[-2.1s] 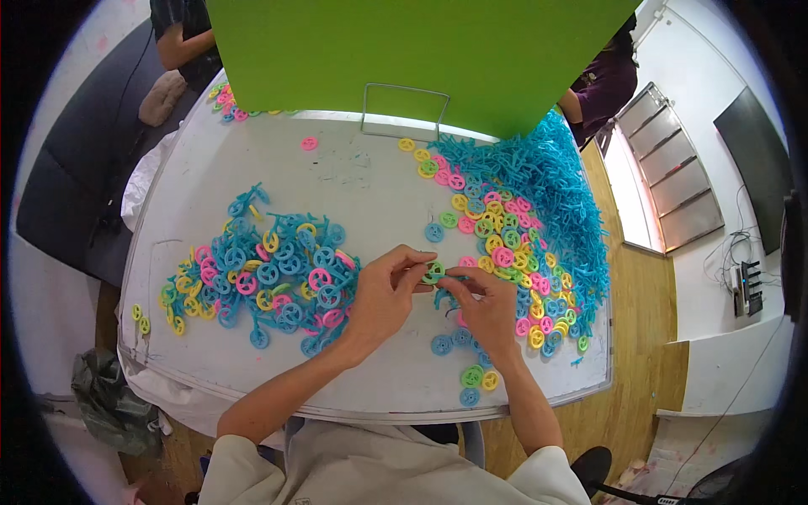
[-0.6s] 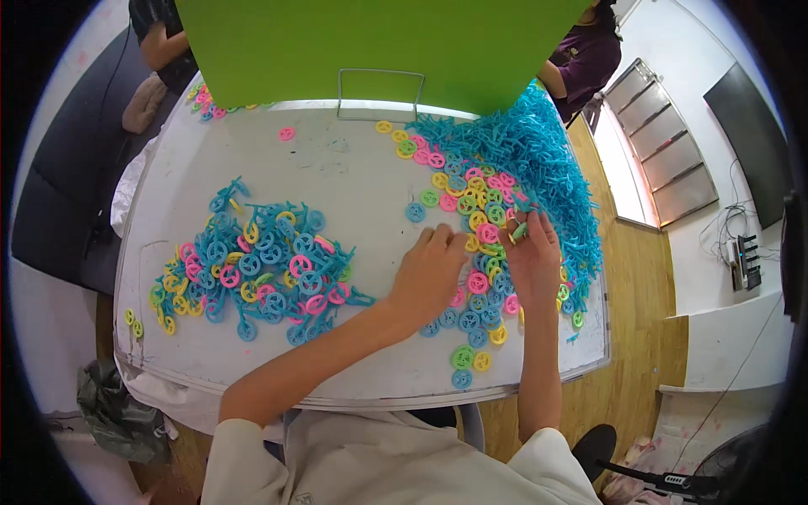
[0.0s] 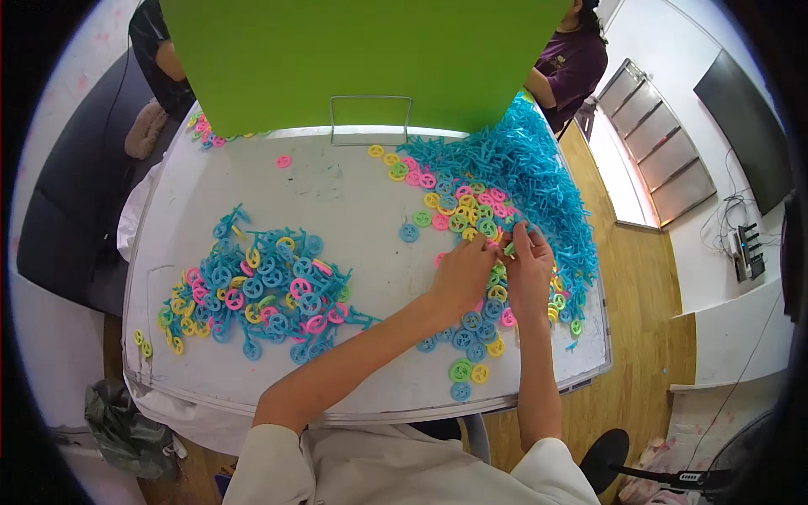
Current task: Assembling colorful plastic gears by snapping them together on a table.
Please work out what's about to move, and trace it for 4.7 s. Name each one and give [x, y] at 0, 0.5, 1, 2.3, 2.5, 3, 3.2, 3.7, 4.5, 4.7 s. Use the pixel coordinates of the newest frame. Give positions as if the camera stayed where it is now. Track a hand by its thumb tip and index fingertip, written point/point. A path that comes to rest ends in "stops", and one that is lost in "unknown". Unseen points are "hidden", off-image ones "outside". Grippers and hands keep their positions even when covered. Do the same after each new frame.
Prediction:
teal plastic toy bicycle frame: [526, 231] [464, 255] [442, 268] [434, 262] [428, 266] [369, 264] hidden hidden hidden hidden
green plastic wheel: [510, 249] hidden hidden hidden hidden [384, 282] [295, 275] stops
green plastic wheel: hidden [419, 252] [416, 264] [406, 261] [402, 263] [342, 266] hidden hidden hidden hidden
teal plastic toy bicycle frame: hidden hidden hidden hidden hidden hidden hidden [583, 250] [447, 265] [444, 265]
green plastic wheel: [422, 218] [422, 218] [422, 218] [422, 218] [422, 218] [422, 218] [422, 218] [421, 237] [420, 272] [416, 266]
left hand: [486, 267]/[489, 251] [421, 245]/[422, 245] [418, 263]/[416, 262] [411, 268]/[417, 248] [409, 272]/[418, 253] [354, 276]/[355, 250] [302, 268]/[300, 243] [417, 217]/[413, 202] [417, 263]/[420, 264] [415, 261]/[419, 259]
right hand: [521, 226]/[514, 229] [456, 266]/[461, 257] [437, 280]/[446, 273] [434, 279]/[434, 267] [432, 285]/[432, 271] [549, 244]/[558, 230] [568, 254]/[578, 244] [570, 250]/[582, 247] [436, 274]/[438, 264] [434, 273]/[435, 264]

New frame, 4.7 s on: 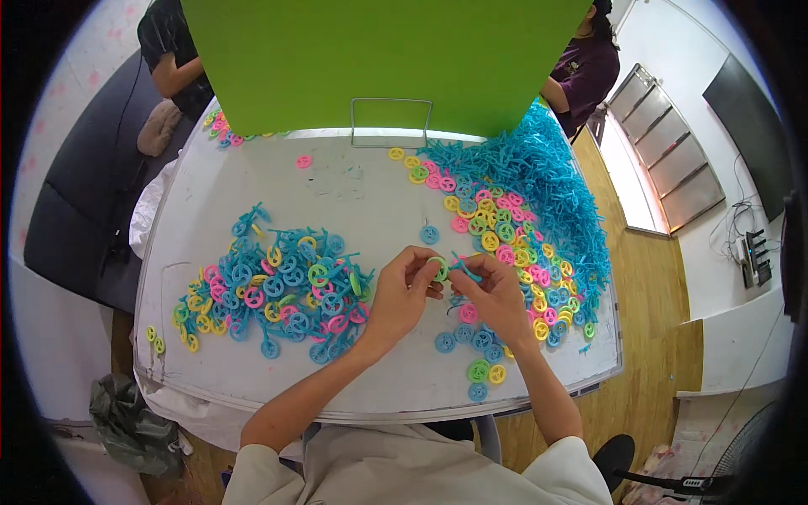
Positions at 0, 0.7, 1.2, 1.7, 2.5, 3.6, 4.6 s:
teal plastic toy bicycle frame: [463, 268] [454, 271] [454, 271] [457, 275] [456, 271] [453, 279] [520, 254]
left hand: [436, 263]/[439, 261] [427, 265]/[427, 264] [428, 263]/[434, 255] [431, 265]/[437, 259] [427, 265]/[434, 261] [425, 272]/[434, 260] [476, 222]/[473, 208]
right hand: [454, 275]/[455, 266] [446, 278]/[449, 271] [452, 274]/[455, 266] [456, 269]/[456, 264] [449, 277]/[451, 269] [446, 280]/[452, 273] [512, 258]/[514, 244]

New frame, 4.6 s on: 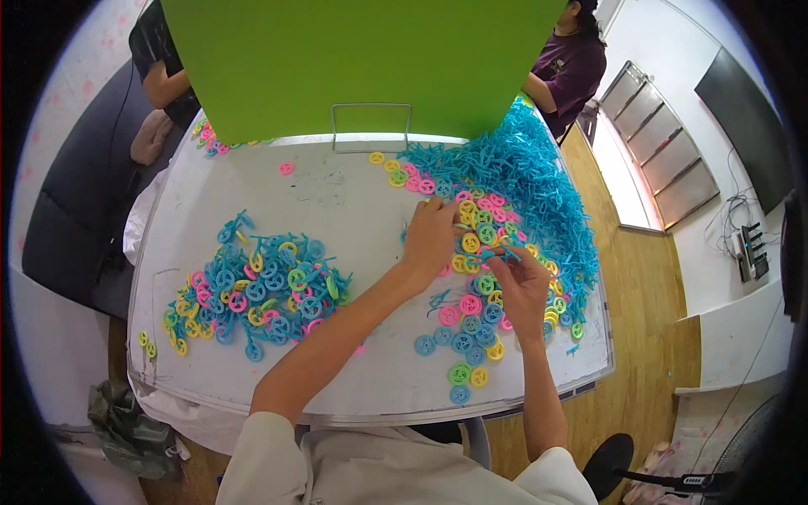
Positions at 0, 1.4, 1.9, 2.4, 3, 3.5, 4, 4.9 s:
teal plastic toy bicycle frame: [502, 255] [446, 262] [449, 261] [431, 267] hidden hidden hidden hidden
green plastic wheel: hidden [415, 265] [422, 264] [399, 265] hidden hidden hidden hidden
teal plastic toy bicycle frame: hidden hidden hidden hidden hidden [541, 227] [473, 267] [450, 264]
left hand: [460, 224]/[456, 210] [406, 262]/[418, 250] [407, 266]/[420, 252] [404, 273]/[410, 259] [287, 266]/[297, 255] [478, 238]/[483, 222] [438, 247]/[437, 248] [412, 261]/[425, 244]
right hand: [494, 259]/[496, 245] [436, 265]/[437, 266] [438, 260]/[436, 268] [432, 278]/[433, 269] [530, 248]/[534, 238] [538, 232]/[545, 231] [459, 274]/[468, 259] [437, 269]/[440, 268]

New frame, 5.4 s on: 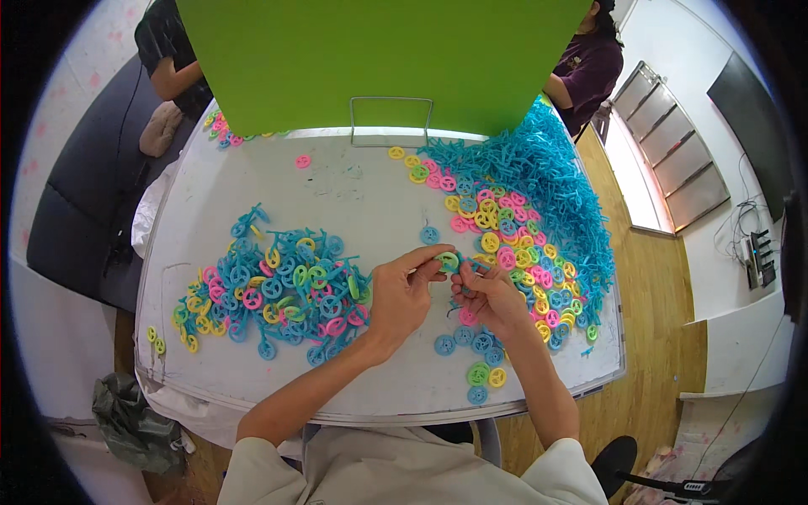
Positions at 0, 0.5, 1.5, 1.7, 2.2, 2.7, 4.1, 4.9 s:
teal plastic toy bicycle frame: [470, 268] [486, 257] [516, 262] [501, 262] [487, 273] [472, 273] [440, 295] hidden
green plastic wheel: [447, 263] [458, 261] hidden hidden hidden hidden [437, 316] hidden
green plastic wheel: hidden hidden [484, 257] [465, 254] [461, 269] [453, 267] [425, 287] hidden
left hand: [435, 262]/[449, 248] [451, 266]/[461, 252] [488, 251]/[483, 248] [469, 252]/[468, 252] [461, 266]/[458, 265] [445, 265]/[448, 257] [424, 265]/[435, 264] [467, 263]/[476, 252]
right hand: [464, 263]/[456, 266] [474, 265]/[477, 255] [507, 262]/[506, 252] [487, 266]/[490, 256] [473, 278]/[477, 266] [467, 281]/[468, 267] [454, 303]/[448, 279] [597, 268]/[599, 262]

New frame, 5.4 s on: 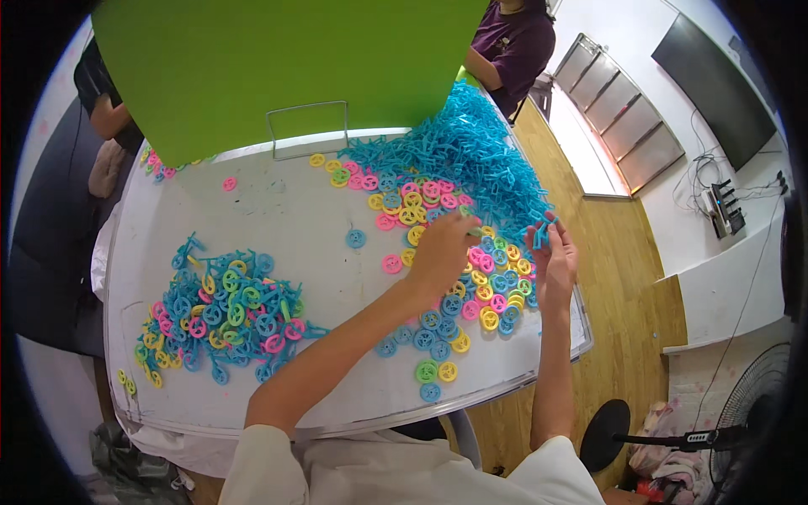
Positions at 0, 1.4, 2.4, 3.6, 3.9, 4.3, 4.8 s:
teal plastic toy bicycle frame: [542, 231] [382, 275] [375, 279] [372, 291] [367, 292] [455, 206] [491, 211]
green plastic wheel: [473, 232] [355, 274] [356, 279] [354, 285] [352, 289] [437, 232] [473, 226]
left hand: [474, 241]/[474, 223] [357, 278]/[355, 274] [347, 273]/[355, 260] [345, 272]/[353, 269] [352, 277]/[360, 271] [380, 252]/[381, 233] [450, 242]/[447, 225]
right hand: [552, 225]/[545, 215] [369, 281]/[371, 267] [371, 282]/[370, 272] [370, 291]/[365, 278] [373, 304]/[359, 280] [449, 225]/[441, 221] [491, 210]/[491, 203]

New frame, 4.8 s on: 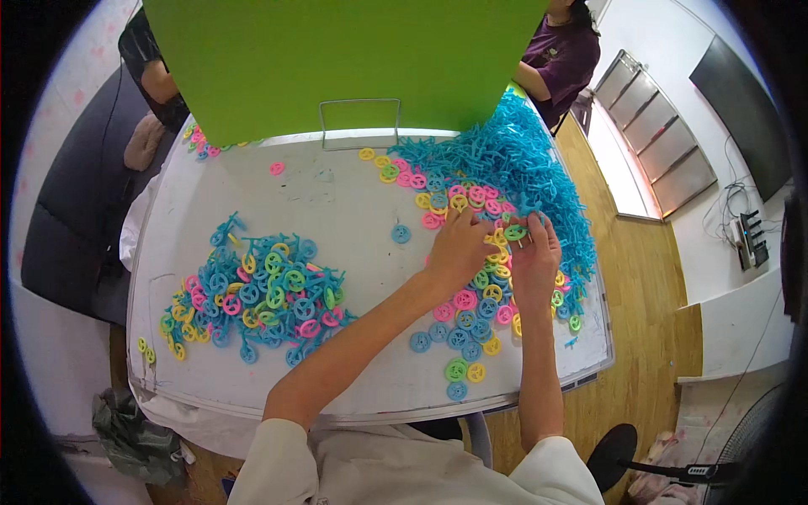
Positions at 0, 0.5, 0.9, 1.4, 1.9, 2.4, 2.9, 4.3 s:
teal plastic toy bicycle frame: [533, 220] [526, 222] [531, 225] [453, 255] [424, 278] [428, 267] [432, 267] hidden
green plastic wheel: [515, 232] [509, 236] [511, 237] hidden hidden hidden [433, 293] hidden
green plastic wheel: hidden hidden hidden [406, 244] [398, 268] [406, 269] [410, 269] hidden
left hand: [490, 247]/[489, 229] [487, 260]/[490, 250] [486, 269]/[492, 259] [407, 243]/[413, 239] [400, 267]/[400, 267] [395, 267]/[412, 253] [396, 268]/[412, 249] [386, 301]/[400, 281]
right hand: [534, 219]/[533, 212] [523, 219]/[522, 214] [523, 217]/[519, 214] [451, 259]/[459, 248] [423, 286]/[430, 273] [421, 275]/[427, 274] [426, 261]/[418, 271] [589, 274]/[591, 268]

